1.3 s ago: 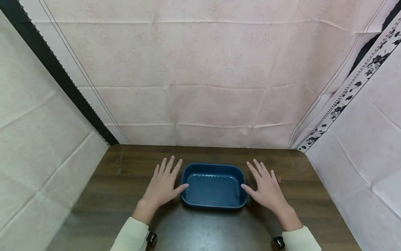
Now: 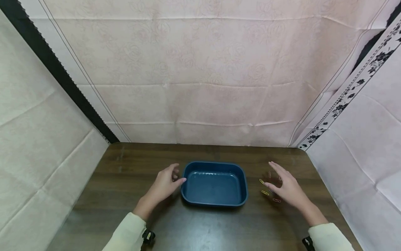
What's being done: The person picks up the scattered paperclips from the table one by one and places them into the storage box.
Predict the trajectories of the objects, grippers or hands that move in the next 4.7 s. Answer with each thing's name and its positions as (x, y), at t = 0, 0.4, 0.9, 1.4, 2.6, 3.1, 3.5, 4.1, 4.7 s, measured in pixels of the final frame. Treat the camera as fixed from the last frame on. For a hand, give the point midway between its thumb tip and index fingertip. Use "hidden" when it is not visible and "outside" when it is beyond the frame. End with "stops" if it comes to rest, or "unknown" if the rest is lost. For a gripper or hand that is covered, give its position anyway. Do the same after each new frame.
right hand: (265, 173) (272, 173) (278, 175) (281, 176) (278, 178) stops

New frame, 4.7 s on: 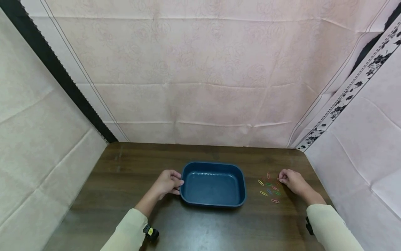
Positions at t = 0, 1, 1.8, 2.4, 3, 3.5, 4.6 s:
pink paperclip: (279, 179) (278, 180) (271, 175) (261, 174) (249, 174) (238, 174) (214, 180)
right hand: (279, 180) (278, 180) (272, 175) (261, 174) (249, 174) (238, 175) (213, 180)

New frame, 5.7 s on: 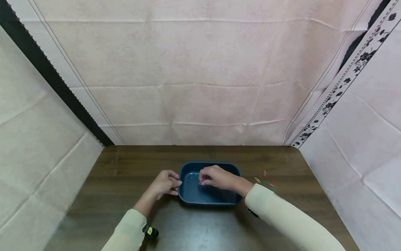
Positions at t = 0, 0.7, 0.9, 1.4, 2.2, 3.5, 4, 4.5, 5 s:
pink paperclip: (200, 184) (195, 188) (194, 190) (192, 192) stops
right hand: (199, 184) (194, 188) (193, 190) (190, 192) (189, 194) (193, 188) (201, 183) (207, 177) (220, 172)

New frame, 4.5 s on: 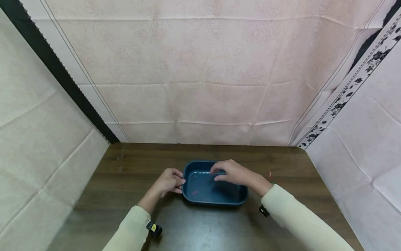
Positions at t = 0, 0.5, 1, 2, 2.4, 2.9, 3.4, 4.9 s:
right hand: (211, 177) (225, 172) (238, 170) (265, 169) (274, 172) (279, 177) (277, 182) (278, 182)

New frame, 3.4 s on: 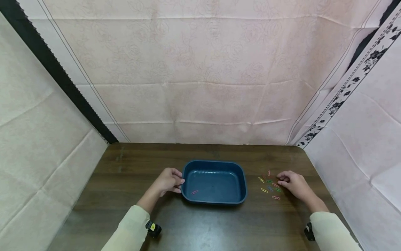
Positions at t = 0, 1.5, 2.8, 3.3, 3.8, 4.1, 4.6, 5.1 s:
pink paperclip: (277, 185) (277, 183) (279, 182) (277, 176) (268, 173) (263, 171) (251, 170) (241, 173)
right hand: (276, 181) (277, 181) (278, 181) (276, 176) (268, 173) (262, 170) (250, 170) (240, 173)

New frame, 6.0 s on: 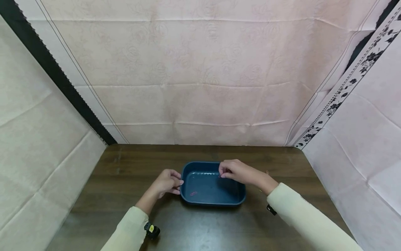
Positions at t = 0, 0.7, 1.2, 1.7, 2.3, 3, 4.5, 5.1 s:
pink paperclip: (221, 176) (210, 182) (206, 187) (204, 190) stops
right hand: (219, 177) (208, 181) (204, 187) (201, 190) (200, 192) (200, 193) (208, 183) (214, 179)

